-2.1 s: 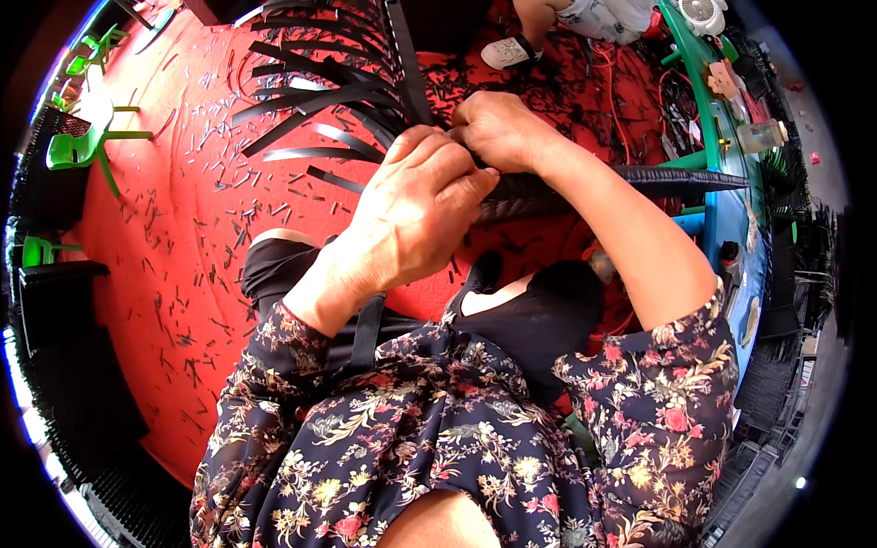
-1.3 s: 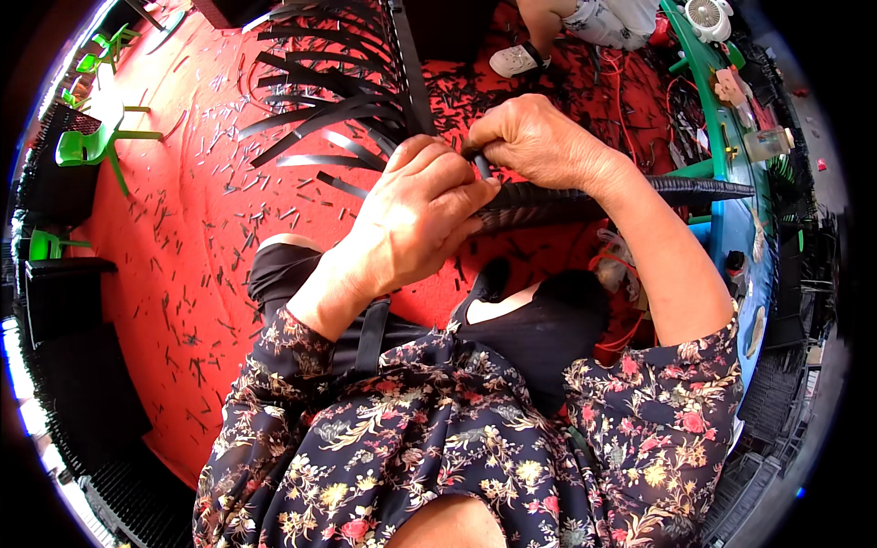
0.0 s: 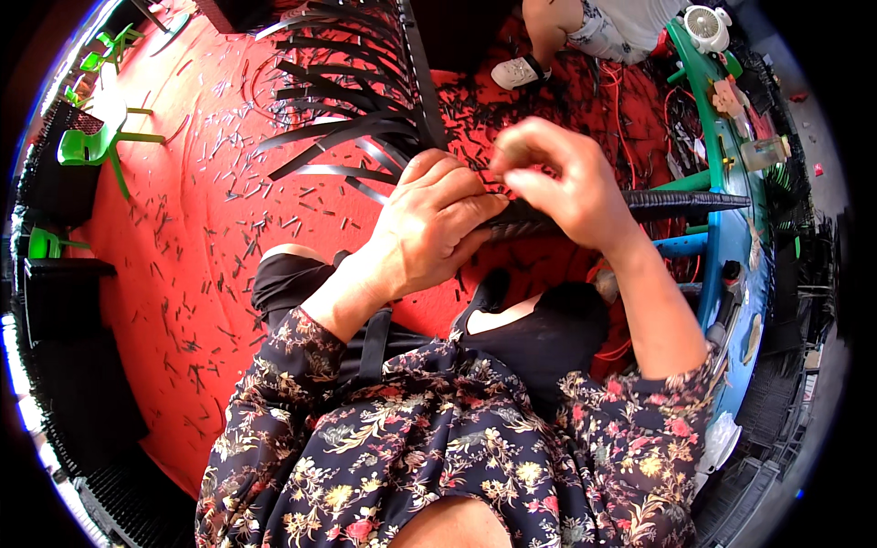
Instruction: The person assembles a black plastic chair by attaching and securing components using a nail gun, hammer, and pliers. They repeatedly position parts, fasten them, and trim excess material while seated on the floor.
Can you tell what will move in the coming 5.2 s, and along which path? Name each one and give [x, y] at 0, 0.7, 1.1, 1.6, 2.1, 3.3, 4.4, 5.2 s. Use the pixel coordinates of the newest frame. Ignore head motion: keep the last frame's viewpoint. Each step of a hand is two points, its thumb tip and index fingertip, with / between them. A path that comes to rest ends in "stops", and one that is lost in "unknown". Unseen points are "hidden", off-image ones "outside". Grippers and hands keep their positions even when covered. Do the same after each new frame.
black woven rattan chair frame: [528, 216] [512, 212] [505, 223] [503, 223] [515, 227] [528, 223] [519, 229] [514, 224]
left hand: [483, 239]/[503, 203] [487, 225]/[497, 191] [489, 222]/[500, 191] [491, 232]/[498, 183] [503, 244]/[495, 205] [484, 234]/[488, 201] [484, 243]/[480, 211] [454, 215]/[450, 192]
right hand: [512, 187]/[503, 170] [511, 242]/[535, 239] [507, 218]/[517, 210] [502, 201]/[516, 190] [491, 193]/[515, 195] [464, 198]/[460, 207] [474, 209]/[460, 209] [583, 185]/[594, 185]

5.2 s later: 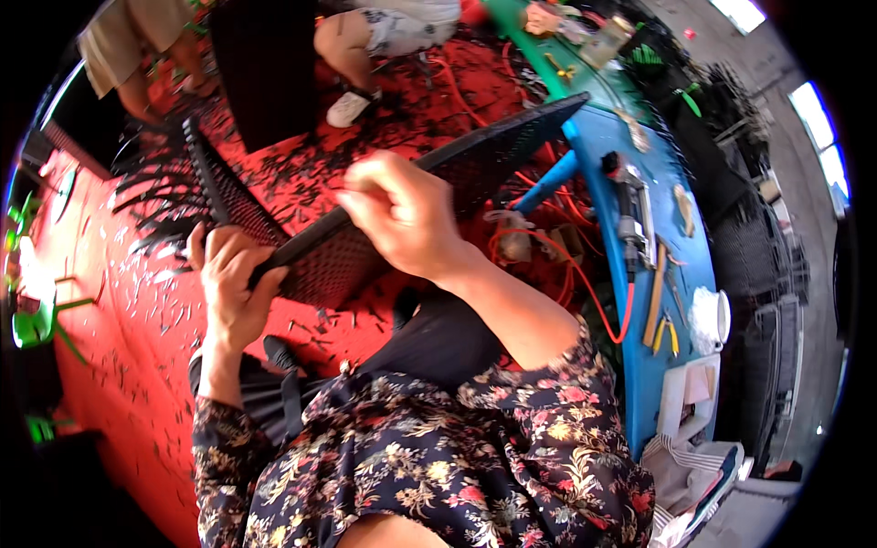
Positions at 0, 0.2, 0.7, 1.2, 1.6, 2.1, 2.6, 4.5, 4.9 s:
black woven rattan chair frame: [336, 253] [377, 231] [322, 254] [320, 248] [338, 240] [322, 245] [322, 250] [308, 266] [303, 268]
grey pneumatic nail gun: [630, 208] [630, 208] [642, 208] [620, 194] [393, 247] [346, 266] [375, 258] [646, 223] [642, 213]
left hand: [283, 272]/[270, 256] [271, 271]/[260, 256] [263, 291]/[248, 273] [288, 262]/[277, 246] [321, 252]/[311, 237] [340, 252]/[324, 236] [348, 257]/[330, 237] [261, 292]/[249, 273] [258, 297]/[247, 276]
right hand: [358, 191]/[368, 185] [588, 194]/[600, 190] [631, 218]/[636, 220] [621, 219]/[626, 211] [483, 348]/[489, 328] [442, 372]/[455, 355] [453, 371]/[456, 282] [640, 241]/[657, 224] [638, 222]/[659, 206]

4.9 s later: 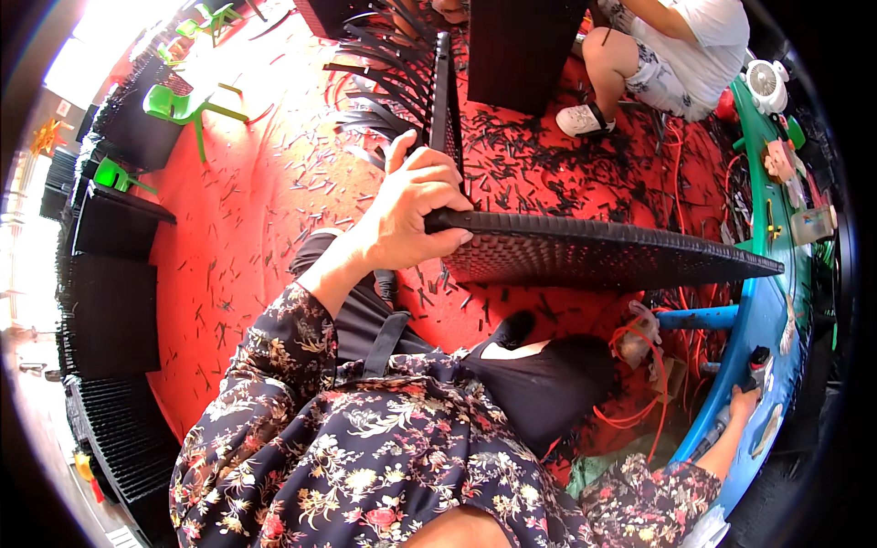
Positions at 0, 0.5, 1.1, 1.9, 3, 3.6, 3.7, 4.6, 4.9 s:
black woven rattan chair frame: [521, 247] [570, 243] [562, 231] [556, 245] [547, 246] [599, 255] [599, 257] [590, 252] [593, 253]
knife with cloth-wrapped handle: hidden [712, 498] [710, 494] [696, 482] [678, 383] [545, 328] [545, 329] [534, 314] [551, 335]
left hand: [460, 240]/[464, 215] [428, 205]/[434, 189] [412, 201]/[417, 185] [426, 214]/[428, 192] [495, 240]/[505, 213] [555, 252]/[567, 226] [557, 252]/[569, 227] [545, 249]/[556, 225] [545, 251]/[551, 222]
right hand: [738, 391]/[759, 390] [694, 468]/[708, 464] [717, 478]/[718, 484] [697, 486]/[698, 487] [664, 390]/[664, 381] [553, 308]/[529, 302] [554, 306]/[533, 301] [542, 294]/[517, 285] [545, 334]/[522, 320]

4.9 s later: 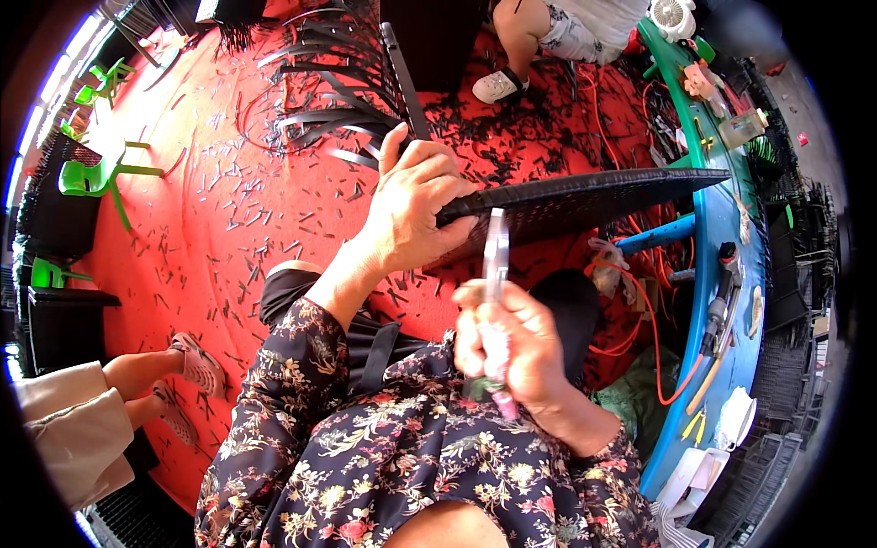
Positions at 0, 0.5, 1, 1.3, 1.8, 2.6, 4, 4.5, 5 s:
black woven rattan chair frame: [518, 210] [491, 216] [468, 222] [475, 221] [550, 224] [496, 221] [477, 216] [477, 216] [462, 228]
knife with cloth-wrapped handle: [495, 304] [713, 381] [715, 387] [717, 392] [720, 404] hidden hidden hidden hidden
yellow-handled snips: [696, 423] [696, 423] [696, 423] [696, 423] [696, 423] hidden [542, 260] [608, 201] [513, 198]
left hand: [469, 221]/[467, 192] [439, 213]/[418, 195] [402, 233]/[415, 183] [420, 231]/[440, 164] [449, 200]/[450, 153] [430, 213]/[418, 163] [500, 289]/[487, 262] [464, 185]/[465, 131] [427, 183]/[427, 173]
right hand: [490, 304]/[463, 297] [722, 368]/[726, 358] [727, 335]/[741, 325] [590, 247]/[592, 224] [642, 294]/[649, 281] [574, 335]/[583, 333] [546, 352]/[533, 247] [577, 289]/[581, 194] [551, 250]/[551, 170]

